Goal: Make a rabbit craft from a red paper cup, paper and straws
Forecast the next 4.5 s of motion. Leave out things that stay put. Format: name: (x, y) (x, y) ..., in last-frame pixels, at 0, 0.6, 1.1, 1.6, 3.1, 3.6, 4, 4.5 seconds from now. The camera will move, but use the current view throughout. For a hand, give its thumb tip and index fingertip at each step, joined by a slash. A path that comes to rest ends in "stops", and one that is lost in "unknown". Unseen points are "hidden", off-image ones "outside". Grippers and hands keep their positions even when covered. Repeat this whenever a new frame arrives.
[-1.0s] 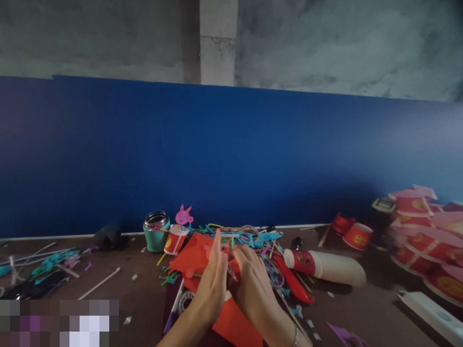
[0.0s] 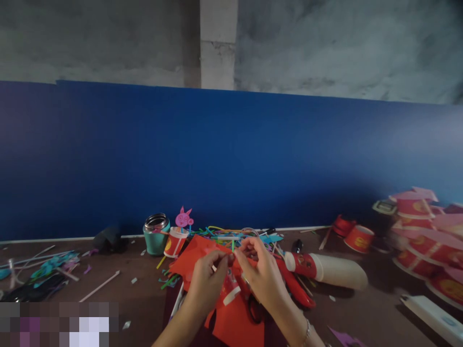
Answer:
red paper cup rabbit with green straws: (229, 288) (229, 288) (229, 288) (229, 288) (229, 288) (229, 288) (229, 288) (224, 266)
small red paper circle: (232, 255) (232, 254) (231, 254) hidden hidden (234, 256) (244, 249) (236, 260)
left hand: (230, 256)/(232, 269) (237, 258)/(234, 271) (230, 255)/(230, 266) (230, 260)/(233, 270) (228, 267)/(233, 266) (233, 260)/(233, 267) (222, 262)/(221, 267) (227, 275)/(219, 272)
right hand: (238, 252)/(240, 254) (237, 249)/(242, 266) (240, 251)/(236, 255) (237, 259)/(231, 264) (237, 252)/(241, 265) (237, 255)/(239, 264) (243, 249)/(247, 254) (237, 260)/(239, 263)

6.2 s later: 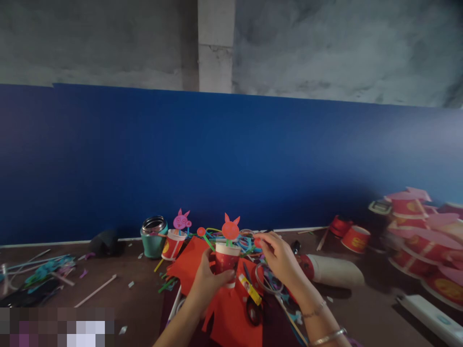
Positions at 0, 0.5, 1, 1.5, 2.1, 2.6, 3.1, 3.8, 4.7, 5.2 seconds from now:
red paper cup rabbit with green straws: (226, 263) (228, 263) (227, 262) (227, 262) (230, 264) (235, 276) (224, 291) (212, 279) (187, 259) (184, 256)
small red paper circle: (258, 241) (260, 240) (260, 239) (258, 239) (261, 241) (256, 239) (244, 249) (238, 244) (210, 221) (208, 217)
left hand: (233, 269)/(218, 249) (234, 269)/(219, 249) (234, 265)/(220, 250) (234, 266)/(219, 249) (239, 273)/(225, 250) (227, 254)/(223, 246) (226, 255)/(223, 257) (211, 246)/(207, 250) (184, 231)/(181, 231) (181, 230)/(178, 227)
right hand: (262, 241)/(252, 237) (259, 240)/(256, 242) (259, 240)/(256, 240) (257, 239)/(255, 239) (257, 239)/(258, 247) (255, 240)/(251, 239) (243, 245)/(236, 243) unknown

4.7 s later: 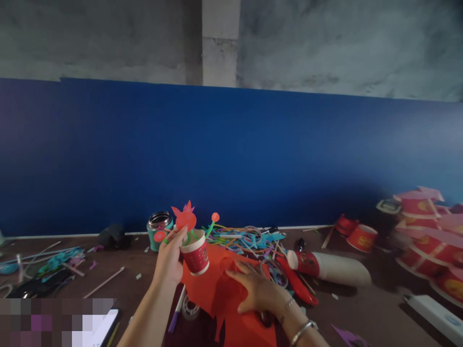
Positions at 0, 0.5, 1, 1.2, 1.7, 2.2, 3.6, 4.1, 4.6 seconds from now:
small red paper circle: (216, 217) (214, 213) (209, 209) (210, 211) (210, 210) (209, 209) (211, 210) (218, 214) (211, 210)
red paper sheet: (224, 292) (228, 288) (224, 296) (224, 296) (226, 295) (229, 295) hidden (215, 308) (215, 308)
white marker with purple ends: (177, 310) (177, 310) (177, 310) (177, 310) (177, 310) (162, 332) hidden (204, 316) (229, 310)
small roll of white tape: (190, 307) (190, 307) (238, 250) (239, 251) (244, 255) stops
left hand: (190, 227)/(187, 226) (188, 226)/(184, 223) (181, 223)/(178, 222) (183, 223)/(180, 222) (183, 224)/(178, 223) (179, 222)/(177, 222) (184, 223)/(181, 222) (189, 225)/(188, 222) (185, 225)/(181, 223)
right hand: (240, 317)/(228, 271) (187, 339)/(184, 314) (236, 251)/(235, 256) (232, 263)/(229, 249) outside/(190, 344) (170, 333)/(167, 327) unknown

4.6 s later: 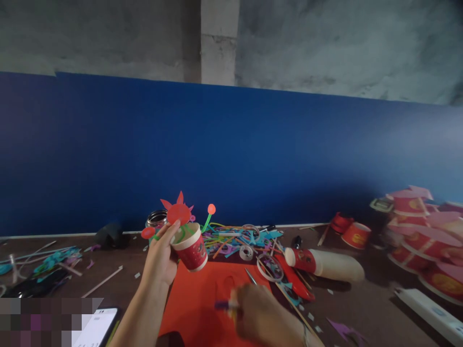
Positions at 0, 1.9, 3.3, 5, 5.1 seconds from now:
red paper cup rabbit with green straws: (190, 248) (212, 263) (209, 280) (219, 278) (220, 279)
small red paper circle: (211, 208) (238, 233) hidden (245, 249) (244, 247)
white marker with purple ends: (230, 306) hidden (271, 259) (260, 250) (263, 241)
left hand: (186, 224)/(181, 221) (211, 234)/(208, 236) (207, 252)/(209, 256) (216, 250)/(216, 249) (217, 250)/(217, 249)

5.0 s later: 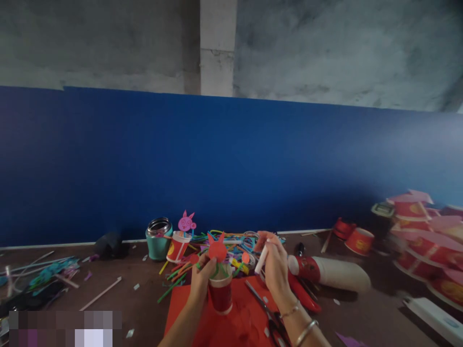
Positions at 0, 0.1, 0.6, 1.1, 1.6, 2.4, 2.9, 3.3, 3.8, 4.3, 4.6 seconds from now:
small red paper circle: (246, 257) (246, 256) hidden hidden hidden hidden hidden (254, 260) stops
white marker with purple ends: (262, 258) (265, 249) (254, 271) (246, 280) (246, 279) (245, 281) (259, 279) (239, 286) stops
left hand: (217, 259)/(217, 257) (218, 259)/(217, 258) (222, 261)/(219, 264) (223, 262)/(222, 261) (224, 262)/(223, 261) (224, 263)/(223, 263) (223, 265)/(225, 261) (224, 267)/(223, 269) (224, 268)/(224, 267) (224, 268)/(224, 268) (224, 268)/(226, 264)
right hand: (265, 241)/(258, 234) (267, 240)/(266, 228) (237, 257)/(235, 261) (232, 264)/(236, 268) (233, 264)/(235, 269) (232, 267)/(235, 269) (248, 261)/(245, 267) (228, 272)/(230, 279) stops

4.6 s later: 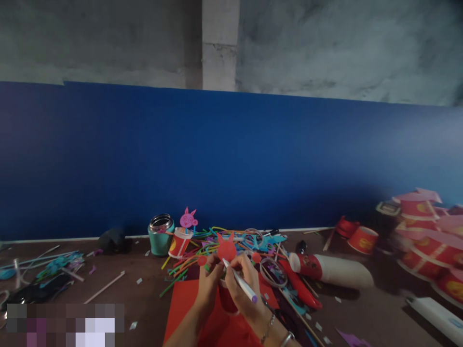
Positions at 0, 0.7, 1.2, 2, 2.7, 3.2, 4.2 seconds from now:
red paper cup rabbit with green straws: (228, 292) (228, 292) (228, 292) (228, 292) (226, 287) (234, 273) (225, 266)
small red paper circle: (255, 258) (255, 258) (256, 258) (256, 257) hidden hidden (244, 238)
white marker with purple ends: (240, 281) (240, 281) (241, 281) (241, 280) (264, 250) (268, 245) (257, 246)
left hand: (226, 264)/(227, 261) (225, 264)/(226, 261) (225, 264)/(227, 259) (225, 265)/(226, 261) (222, 261)/(223, 257) (234, 275)/(231, 247) (233, 263)/(222, 246)
right hand: (229, 268)/(231, 273) (229, 268)/(231, 272) (230, 268)/(232, 272) (230, 268)/(232, 274) (247, 243)/(250, 235) (248, 246)/(251, 238) (240, 246)/(243, 246)

